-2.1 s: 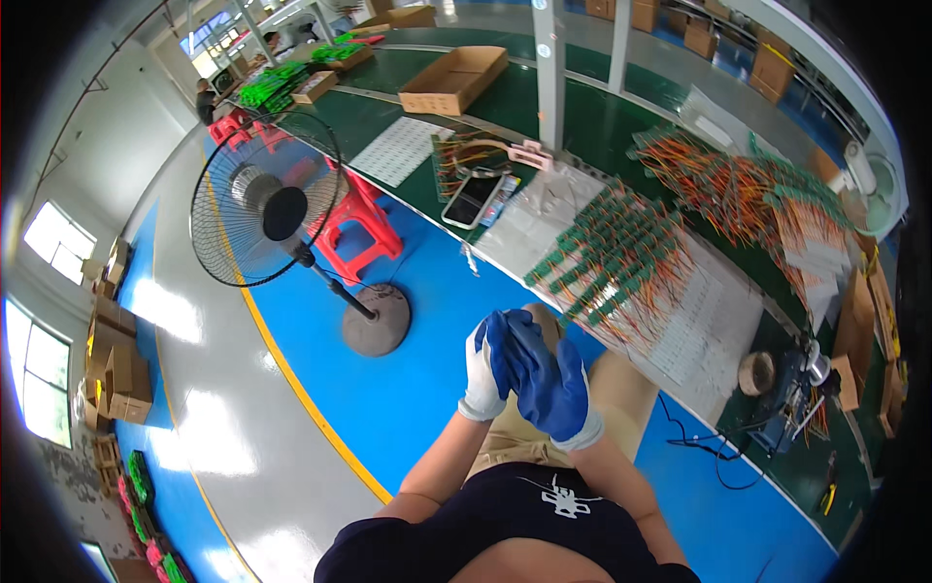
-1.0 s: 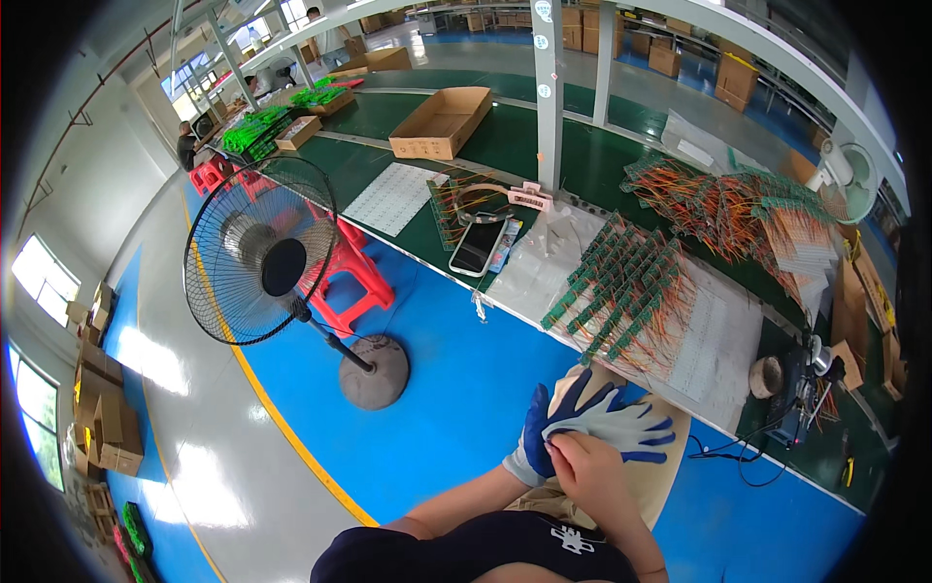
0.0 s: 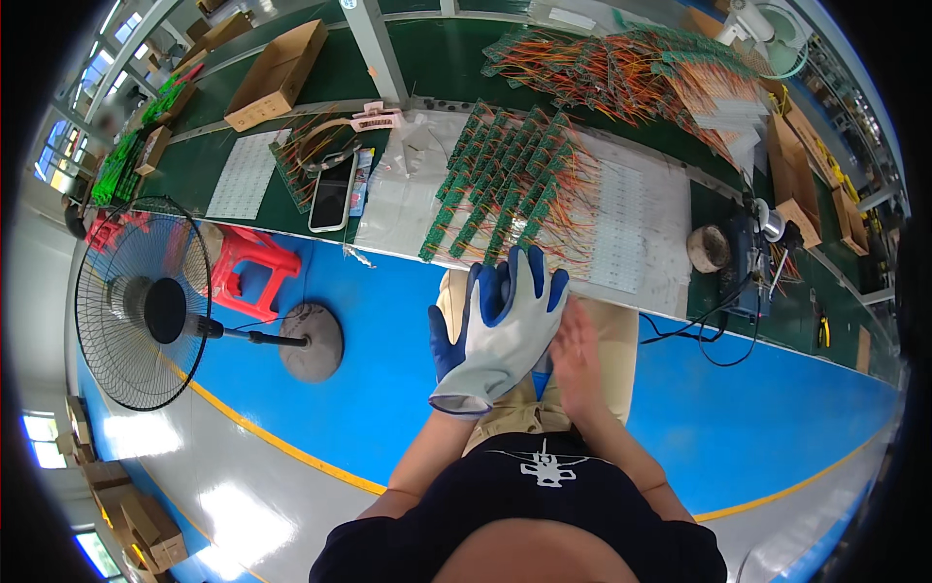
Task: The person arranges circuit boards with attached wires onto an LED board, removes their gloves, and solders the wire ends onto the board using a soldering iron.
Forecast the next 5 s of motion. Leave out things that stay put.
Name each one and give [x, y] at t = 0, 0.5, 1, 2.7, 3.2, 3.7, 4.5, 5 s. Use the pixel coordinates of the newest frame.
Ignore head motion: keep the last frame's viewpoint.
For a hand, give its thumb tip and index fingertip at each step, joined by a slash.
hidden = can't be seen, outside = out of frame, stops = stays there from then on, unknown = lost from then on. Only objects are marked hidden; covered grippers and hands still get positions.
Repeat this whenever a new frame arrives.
blue and white work gloves: [499, 332] [553, 349] [521, 324] [789, 253] outside hidden hidden hidden
left hand: [430, 307]/[486, 268] [419, 310]/[484, 256] [473, 287]/[517, 250] [458, 353]/[488, 336] [393, 388]/[410, 358] [351, 334]/[424, 333] [607, 542]/[695, 543] [639, 146]/[635, 147]
right hand: [573, 354]/[572, 311] [539, 350]/[545, 306] [507, 337]/[571, 265] [789, 209]/[818, 164] unknown

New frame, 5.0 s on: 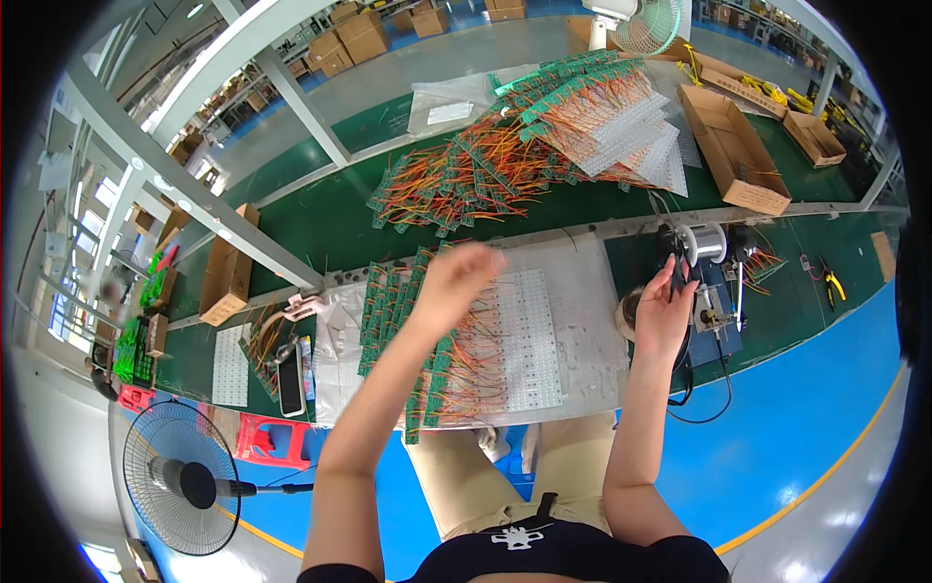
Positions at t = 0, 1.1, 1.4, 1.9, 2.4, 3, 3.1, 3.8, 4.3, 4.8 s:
soldering iron with black handle: [679, 277] [651, 368] [631, 376] [619, 383] [621, 392] [615, 341] [611, 328] [582, 246] [586, 260] [578, 261]
green circuit board strip with wires: hidden [396, 162] [421, 151] [419, 197] [423, 196] [434, 216] stops
left hand: [498, 266]/[501, 265] [397, 156]/[399, 164] [420, 148]/[419, 157] [409, 183]/[410, 190] [414, 182]/[415, 187] [422, 327]/[412, 322] [433, 316]/[425, 307] [423, 309]/[407, 305] [418, 307]/[410, 309] [414, 309]/[408, 309]
right hand: [699, 285]/[687, 264] [663, 376]/[654, 369] [651, 383]/[643, 380] [635, 389]/[630, 388] [644, 398]/[631, 383] [634, 350]/[624, 337] [635, 337]/[623, 325] [599, 250]/[591, 251] [599, 258]/[591, 265] [590, 258]/[583, 262]

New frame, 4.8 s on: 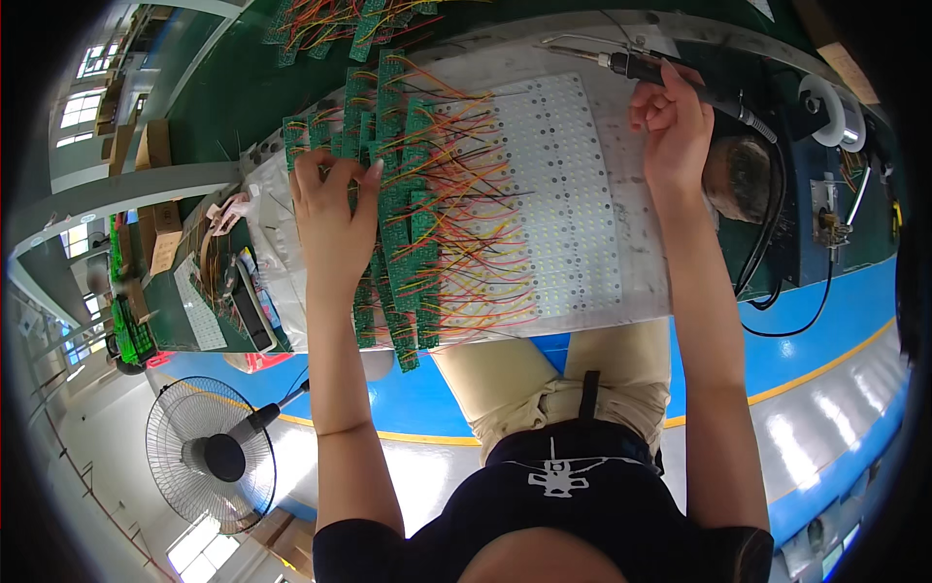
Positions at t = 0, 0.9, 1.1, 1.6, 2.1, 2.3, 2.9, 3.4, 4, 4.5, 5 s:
soldering iron with black handle: [652, 71] [651, 69] [651, 70] [649, 70] [651, 70] [651, 69] [651, 69] [655, 69] [666, 80] [657, 93] [658, 93]
green circuit board strip with wires: [376, 219] [413, 189] [415, 191] [415, 186] [417, 195] [414, 205] hidden hidden hidden hidden hidden
left hand: [365, 172]/[354, 174] [386, 135]/[377, 127] [384, 130]/[376, 114] [409, 128]/[405, 110] [418, 135]/[420, 116] [424, 136]/[425, 117] [483, 149]/[488, 137] [490, 123]/[481, 123] [501, 96]/[488, 97] [507, 95]/[490, 98] [510, 96]/[494, 96]
right hand: [672, 71]/[654, 73] [668, 67]/[652, 66] [670, 66]/[652, 67] [670, 69]/[654, 69] [673, 68]/[656, 68] [672, 68]/[655, 67] [669, 66]/[654, 65] [671, 65]/[657, 66] [654, 68]/[659, 73] [651, 73]/[656, 91] [655, 74]/[657, 92]

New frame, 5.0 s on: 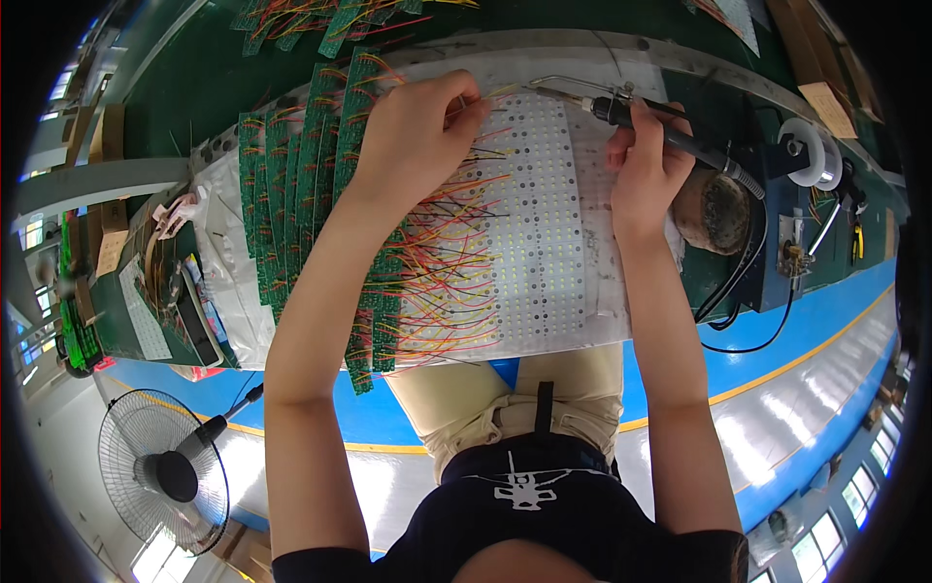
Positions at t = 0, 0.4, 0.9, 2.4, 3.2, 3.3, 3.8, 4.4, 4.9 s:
left hand: [484, 109]/[467, 107] [483, 115]/[465, 118] [481, 107]/[469, 113] [481, 111]/[471, 119] [480, 111]/[470, 121] [480, 110]/[470, 120] [486, 117]/[472, 116] [487, 115]/[488, 109] [483, 116]/[476, 114]
right hand: [641, 102]/[639, 119] [642, 102]/[639, 119] [632, 103]/[633, 122] [616, 111]/[620, 127] [625, 109]/[627, 128] [625, 110]/[628, 129] [632, 110]/[631, 126] [633, 107]/[635, 119] [629, 112]/[631, 125]

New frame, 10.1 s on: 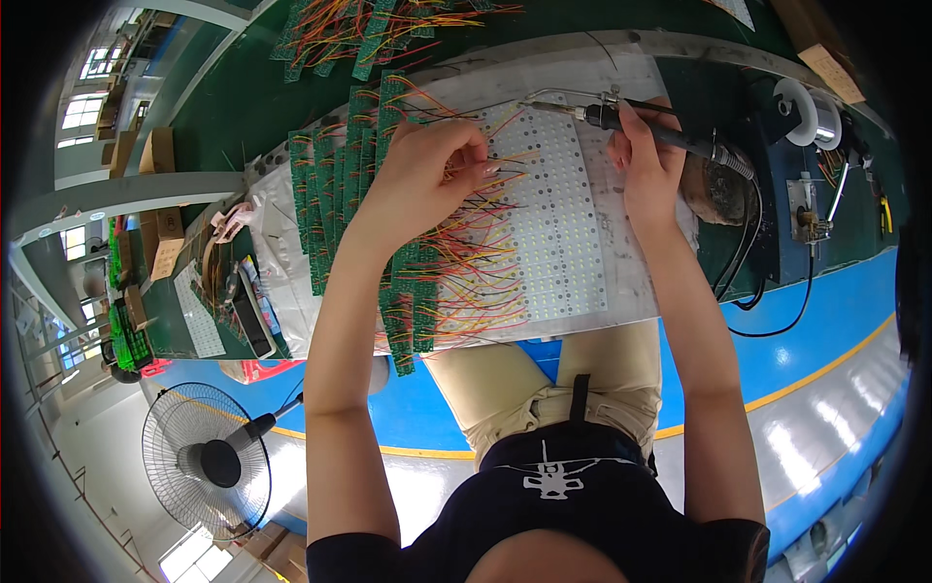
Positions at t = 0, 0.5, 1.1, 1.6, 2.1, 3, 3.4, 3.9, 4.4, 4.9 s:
left hand: [482, 168]/[473, 158] [492, 144]/[481, 144] [498, 131]/[490, 135] [499, 129]/[492, 132] [501, 130]/[497, 131] [501, 129]/[497, 130] [500, 128]/[496, 129] [501, 127]/[498, 131] [503, 129]/[497, 129] [499, 139]/[501, 127]

